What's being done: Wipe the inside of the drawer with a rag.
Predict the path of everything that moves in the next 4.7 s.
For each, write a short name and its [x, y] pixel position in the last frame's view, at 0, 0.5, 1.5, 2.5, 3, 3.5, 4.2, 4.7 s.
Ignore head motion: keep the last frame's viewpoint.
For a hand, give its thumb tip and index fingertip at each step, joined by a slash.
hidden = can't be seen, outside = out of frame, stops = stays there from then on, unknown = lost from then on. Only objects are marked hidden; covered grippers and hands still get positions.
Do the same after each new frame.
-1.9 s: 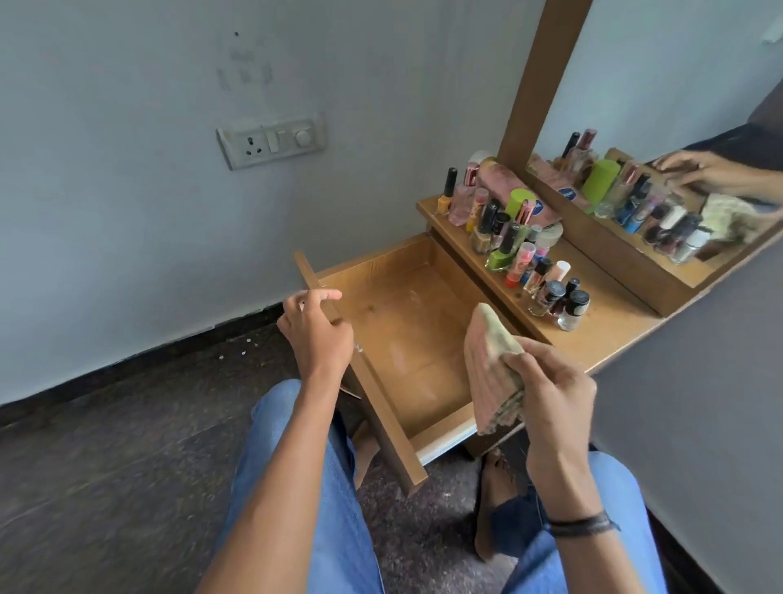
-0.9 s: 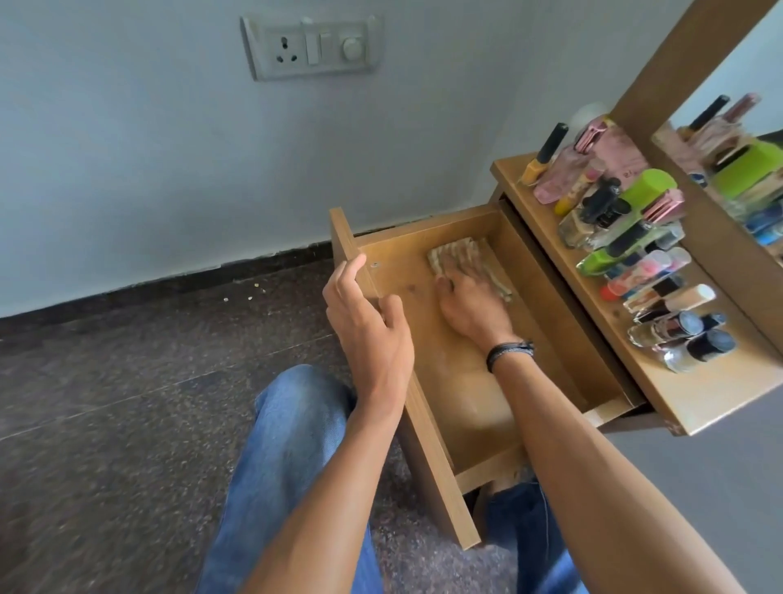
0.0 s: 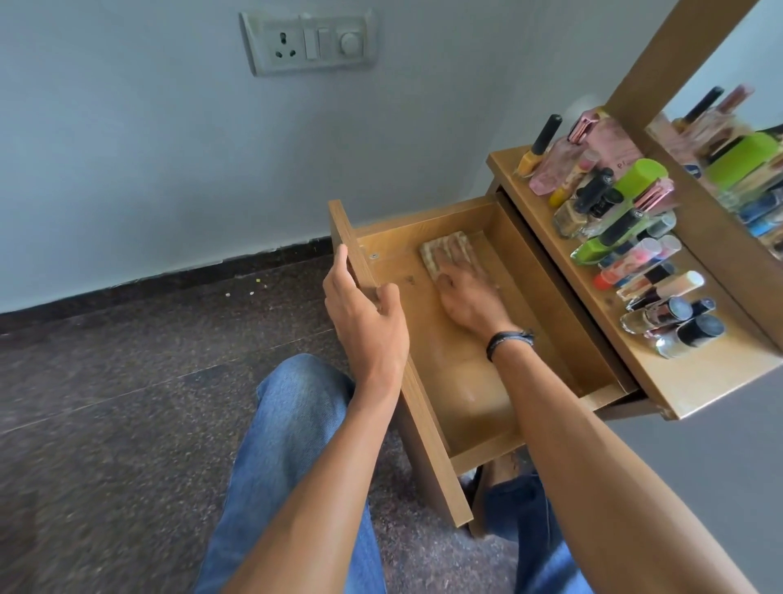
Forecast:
green checked rag: [447, 254] [394, 265] [414, 281] [420, 291] [454, 295] [457, 304] [426, 338] [512, 326]
right hand: [443, 269]/[439, 240] [387, 295]/[381, 267] [408, 312]/[402, 280] [425, 317]/[411, 282] [450, 318]/[448, 278] [471, 321]/[458, 292] [433, 381]/[412, 339] [527, 350]/[512, 305]

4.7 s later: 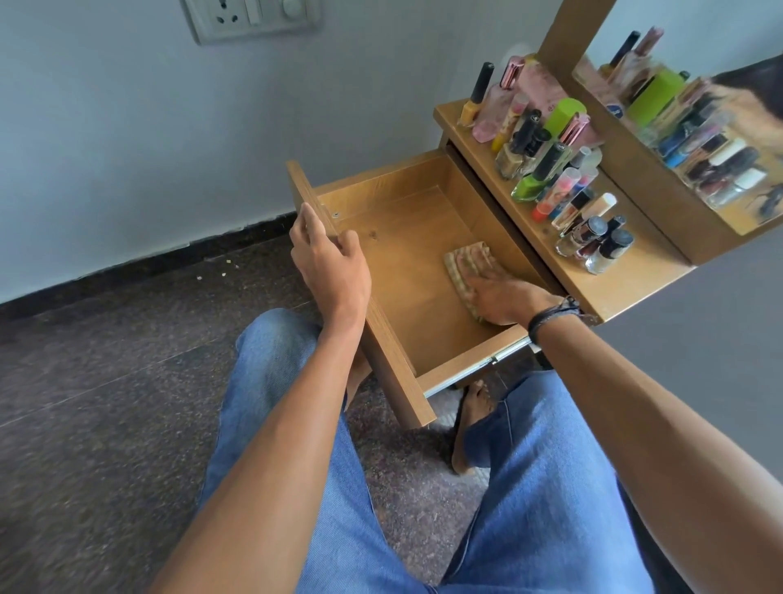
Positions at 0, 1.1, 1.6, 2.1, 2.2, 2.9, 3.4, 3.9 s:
green checked rag: [469, 269] [476, 282] [407, 308] [476, 286] [476, 285] [435, 220] [478, 287] [442, 220]
right hand: [484, 288]/[468, 250] [500, 306]/[465, 265] [428, 337]/[393, 300] [502, 295]/[478, 282] [502, 293]/[482, 281] [460, 238]/[437, 219] [508, 295]/[481, 284] [455, 242]/[449, 224]

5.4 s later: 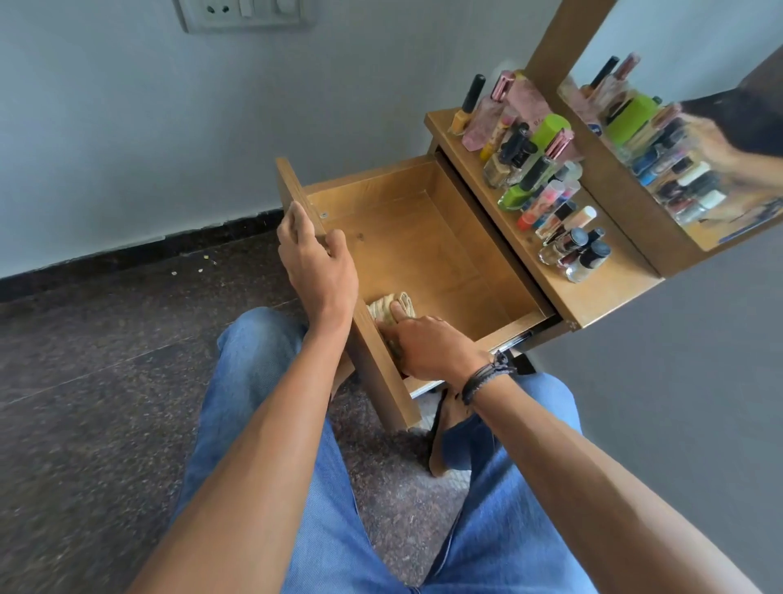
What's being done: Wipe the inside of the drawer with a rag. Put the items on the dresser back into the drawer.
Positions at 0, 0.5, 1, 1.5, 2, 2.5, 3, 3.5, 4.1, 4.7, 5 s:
green checked rag: [389, 312] [463, 290] [449, 294] [525, 326] [699, 272] [615, 254] [623, 250] [625, 263] stops
clear nail polish with grey cap: [563, 246] [563, 246] [563, 246] [563, 246] [563, 246] [563, 246] [563, 246] [563, 245] [560, 247] [488, 261] [427, 245]
clear nail polish with black cap: [587, 260] [587, 260] [587, 260] [587, 260] [587, 260] [587, 260] [587, 260] [588, 256] [589, 258] [557, 279] [490, 272]
left hand: [326, 234]/[291, 203] [326, 235]/[290, 203] [328, 235]/[290, 204] [400, 282]/[404, 243] [421, 300]/[416, 273] [416, 302]/[415, 293] [437, 296]/[447, 283] [567, 266]/[552, 228] [563, 259]/[551, 238] [497, 271]/[483, 266] [434, 252]/[421, 247]
right hand: [407, 346]/[373, 323] [491, 304]/[457, 279] [465, 306]/[454, 272] [578, 354]/[549, 306] [729, 313]/[736, 266] [628, 278]/[618, 261] [626, 271]/[649, 240] [573, 268]/[610, 235] [573, 266]/[584, 262] [542, 283]/[556, 271] [477, 280]/[486, 265]

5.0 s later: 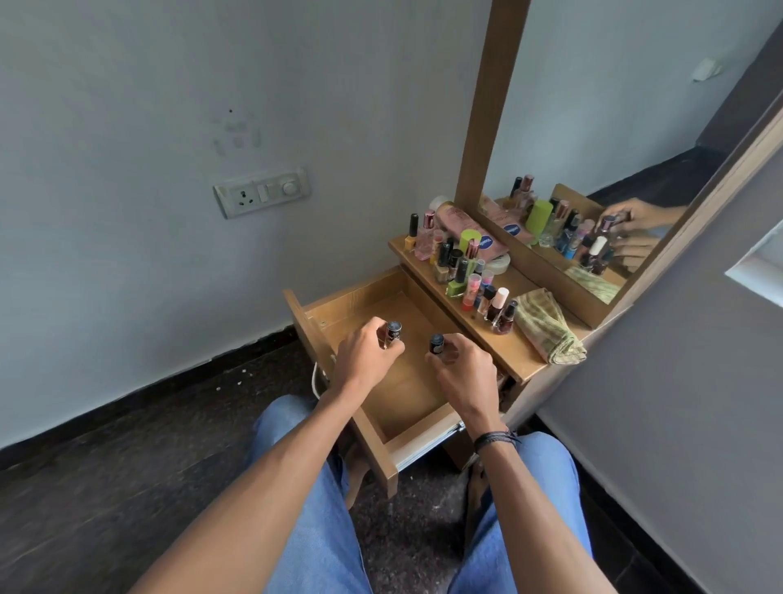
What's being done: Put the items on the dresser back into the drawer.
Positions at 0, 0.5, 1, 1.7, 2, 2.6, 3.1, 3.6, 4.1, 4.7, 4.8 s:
clear nail polish with grey cap: [389, 334] [369, 320] [368, 318] [392, 292] stops
clear nail polish with black cap: [439, 347] [416, 348] [417, 350] [418, 350] [427, 336] [400, 295] stops
left hand: [396, 339]/[387, 337] [375, 323]/[365, 311] [378, 326]/[369, 315] [398, 297]/[391, 286] [394, 295]/[386, 288] [385, 299]/[382, 296] [382, 299]/[378, 297] [391, 299]/[387, 308] [421, 303]/[424, 296] [476, 322]/[477, 311] [478, 326]/[480, 308]
right hand: [429, 355]/[437, 342] [411, 357]/[413, 346] [411, 358]/[413, 345] [413, 357]/[413, 344] [419, 342]/[420, 330] [398, 299]/[404, 297] [407, 306]/[407, 308] [435, 311]/[433, 307] [515, 305]/[514, 302] [491, 318]/[507, 312] [492, 320]/[505, 320]

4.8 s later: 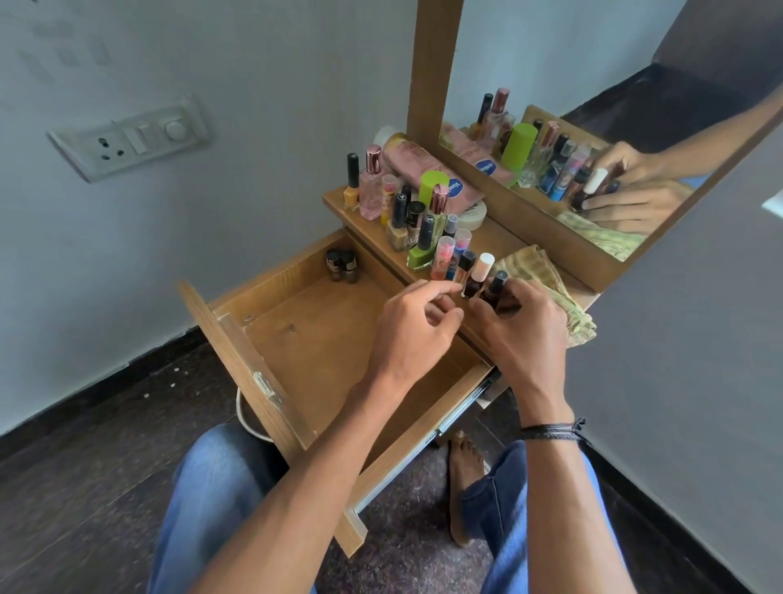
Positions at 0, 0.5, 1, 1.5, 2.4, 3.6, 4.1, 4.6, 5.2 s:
dark nail polish with white cap: [477, 276] [479, 282] [419, 300] [316, 306] [274, 307] [271, 301] stops
dark red nail polish with black cap: [493, 290] [495, 292] [435, 310] [344, 322] [300, 330] [277, 317] stops
left hand: [457, 309]/[457, 283] [445, 314]/[458, 285] [397, 329]/[420, 295] [332, 315]/[333, 305] [266, 303]/[264, 294] [258, 292]/[261, 283] [244, 288]/[256, 278] [254, 268]/[272, 258] [433, 280]/[420, 253]
right hand: [474, 298]/[490, 295] [471, 298]/[493, 308] [418, 313]/[422, 296] [334, 326]/[335, 321] [297, 345]/[302, 322] [290, 344]/[285, 325] [290, 342]/[288, 324] [347, 308]/[340, 312] [464, 273]/[489, 245]

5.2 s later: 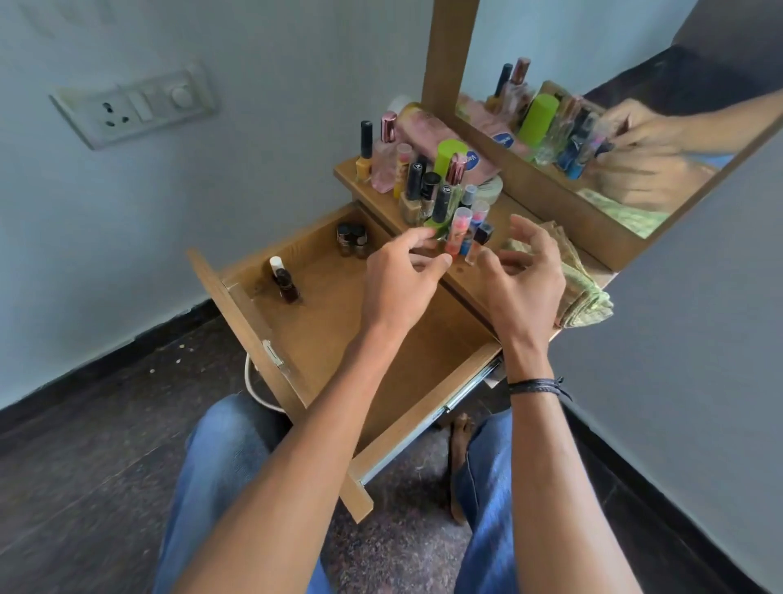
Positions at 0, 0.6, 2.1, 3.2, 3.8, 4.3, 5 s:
pink and orange lip balm tube: [458, 233] [464, 236] [333, 329] hidden [315, 374] [315, 374] hidden
peach nail polish with black cap: [478, 241] [479, 241] [362, 437] [358, 449] stops
left hand: [448, 253]/[435, 226] [462, 252]/[458, 230] [340, 332]/[331, 323] [314, 368]/[330, 356] [263, 343]/[297, 321] [278, 338]/[304, 324] [407, 274]/[408, 252]
right hand: [480, 247]/[506, 219] [475, 247]/[477, 235] [372, 416]/[349, 428] [360, 388]/[351, 382] [322, 384]/[320, 379] [325, 382]/[316, 377] [486, 240]/[494, 231]

